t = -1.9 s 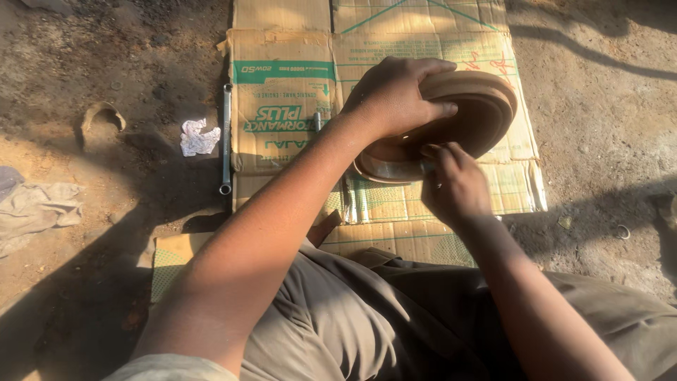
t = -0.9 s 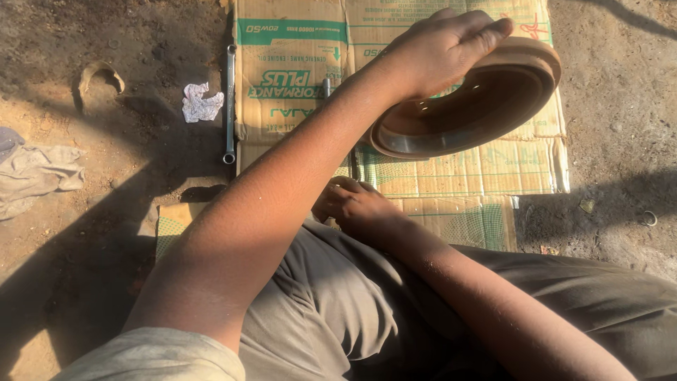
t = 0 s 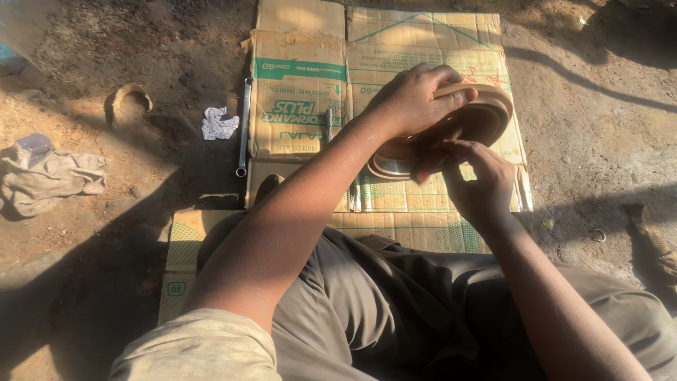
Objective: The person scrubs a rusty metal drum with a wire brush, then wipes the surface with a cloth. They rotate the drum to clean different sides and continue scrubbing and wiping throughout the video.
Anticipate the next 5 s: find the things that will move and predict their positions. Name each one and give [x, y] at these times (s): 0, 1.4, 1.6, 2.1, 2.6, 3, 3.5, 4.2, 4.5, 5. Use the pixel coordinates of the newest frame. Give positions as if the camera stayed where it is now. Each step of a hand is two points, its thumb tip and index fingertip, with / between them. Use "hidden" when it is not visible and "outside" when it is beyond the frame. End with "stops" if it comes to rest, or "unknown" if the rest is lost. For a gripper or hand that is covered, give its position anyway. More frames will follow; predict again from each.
rusty metal brake drum: [442, 129] [444, 126] [440, 128] [443, 126] [447, 127] [450, 123] [448, 124] [447, 125] [449, 116] [453, 119]
reddish-brown sandpaper strip: [432, 162] [421, 159] [418, 156] [408, 166] hidden hidden hidden hidden hidden hidden
right hand: [448, 159]/[445, 149] [430, 159]/[429, 159] [418, 165]/[427, 155] [401, 178]/[406, 165] [419, 164]/[417, 161] [381, 173]/[373, 159] [400, 174]/[392, 163] [390, 159]/[383, 156] [399, 174]/[391, 163] [390, 168]/[377, 158]

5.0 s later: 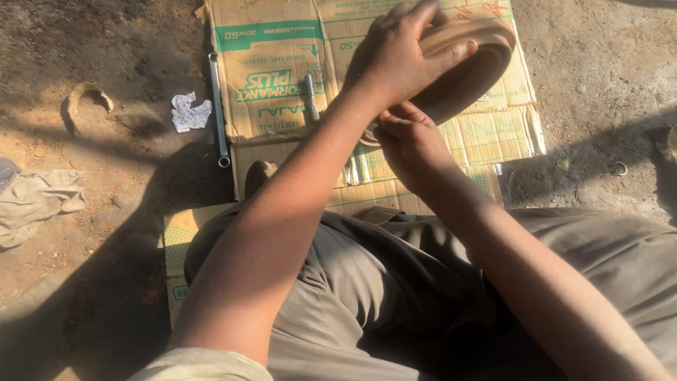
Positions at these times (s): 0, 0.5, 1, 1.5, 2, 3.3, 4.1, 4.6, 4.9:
rusty metal brake drum: [439, 77] [436, 86] [437, 76] [439, 86] [441, 82] [431, 80] [438, 82] [426, 82] [423, 86]
reddish-brown sandpaper strip: hidden hidden hidden hidden hidden [388, 119] hidden hidden [428, 201]
left hand: [469, 52]/[436, 29] [472, 56]/outside [464, 64]/[426, 20] [471, 63]/[431, 32] [466, 63]/[425, 42] [459, 54]/[420, 36] [475, 57]/[432, 38] [452, 50]/[413, 29] [450, 56]/[413, 40]
right hand: [377, 142]/[362, 133] [456, 119]/[428, 106] [422, 144]/[396, 133] [422, 140]/[404, 133] [395, 170]/[370, 136] [396, 133]/[379, 104] [329, 217]/[304, 206] [352, 197]/[345, 197] [445, 197]/[439, 200]

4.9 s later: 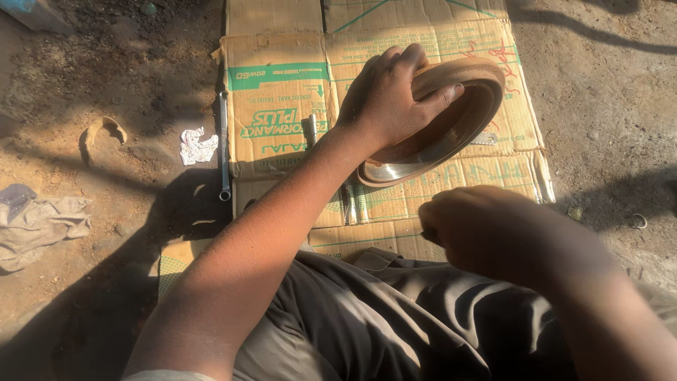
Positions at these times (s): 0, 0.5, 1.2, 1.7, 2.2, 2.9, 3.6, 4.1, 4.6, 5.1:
reddish-brown sandpaper strip: [432, 235] hidden hidden [412, 151] [405, 161] [407, 148] [410, 134] [402, 143] [386, 159] [393, 178]
left hand: [457, 92]/[421, 75] [458, 102]/[424, 83] [464, 96]/[427, 73] [454, 84]/[420, 67] [467, 89]/[430, 70] [470, 85]/[435, 67] [455, 69]/[418, 68] [453, 74]/[419, 60] stops
right hand: [449, 232]/[444, 234] [512, 174]/[509, 176] [537, 164]/[537, 155] [420, 164]/[413, 148] [419, 162]/[403, 153] [396, 155]/[400, 143] [413, 132]/[409, 140] [401, 140]/[402, 139] [392, 153]/[389, 156] [391, 167]/[385, 148]

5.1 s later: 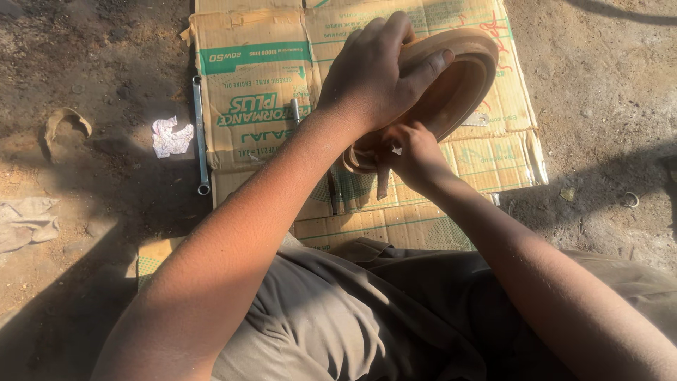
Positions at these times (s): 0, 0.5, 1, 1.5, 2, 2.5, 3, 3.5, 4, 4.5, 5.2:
rusty metal brake drum: [422, 98] [421, 96] [426, 97] [425, 99] [431, 93] [437, 99] [435, 116] [451, 102] [439, 105] [439, 102] [435, 98]
reddish-brown sandpaper strip: [384, 169] [380, 174] [408, 147] [397, 155] [361, 159] hidden hidden hidden hidden hidden hidden
left hand: [447, 60]/[406, 43] [445, 62]/[406, 43] [448, 61]/[411, 41] [445, 62]/[411, 36] [458, 66]/[418, 47] [475, 72]/[435, 43] [471, 79]/[430, 61] [490, 75]/[453, 41] [484, 76]/[448, 46] [471, 74]/[434, 44] [473, 68]/[438, 44]
right hand: [382, 157]/[376, 138] [385, 200]/[379, 151] [413, 134]/[409, 134] [412, 156]/[409, 141] [389, 194]/[364, 148] [389, 180]/[363, 159] [396, 175]/[371, 146] [400, 167]/[383, 152] [411, 141]/[406, 116] [389, 164]/[372, 149] [382, 166]/[367, 150]

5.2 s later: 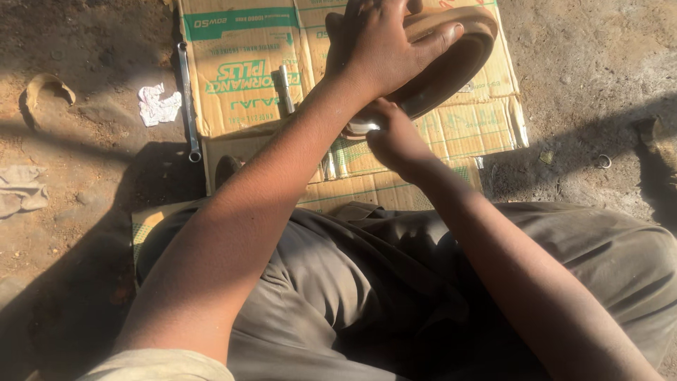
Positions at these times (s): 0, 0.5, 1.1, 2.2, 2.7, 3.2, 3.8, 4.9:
rusty metal brake drum: [420, 70] [421, 74] [423, 72] [417, 70] [418, 74] [418, 70] [406, 75] [431, 58]
left hand: [456, 38]/[422, 16] [459, 50]/[420, 24] [463, 43]/[428, 14] [452, 33]/[418, 7] [453, 47]/[413, 17] [442, 42]/[402, 17] [425, 64]/outside [395, 70]/outside
right hand: [369, 141]/[353, 125] [362, 151]/[343, 136] [389, 144]/[376, 133] [361, 135]/[341, 117] [401, 135]/[391, 122] [357, 159]/[337, 130] [367, 157]/[368, 154] [391, 128]/[395, 127]

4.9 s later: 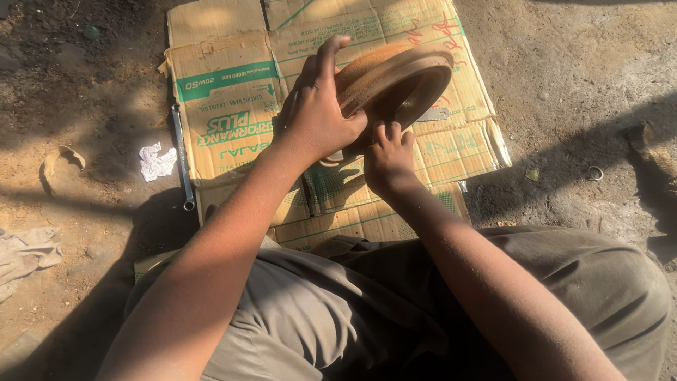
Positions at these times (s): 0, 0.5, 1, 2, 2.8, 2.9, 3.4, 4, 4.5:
rusty metal brake drum: [385, 98] [380, 93] [377, 106] [377, 91] [375, 93] [371, 93] [375, 97] [372, 100] [369, 101]
left hand: [355, 111]/[344, 45] [360, 81]/[350, 42] [352, 70]/[360, 52] [353, 55]/[350, 46] [344, 51]/[343, 44] [343, 56]/[342, 50] [348, 62]/[349, 57] [353, 65]/[352, 59] [364, 69]/[360, 52]
right hand: [370, 158]/[374, 155] [357, 182]/[319, 160] [349, 147]/[334, 129] [359, 174]/[329, 147] [351, 167]/[310, 131] [370, 173]/[326, 144] [342, 171]/[310, 147] [356, 157]/[347, 146] [356, 171]/[322, 147]

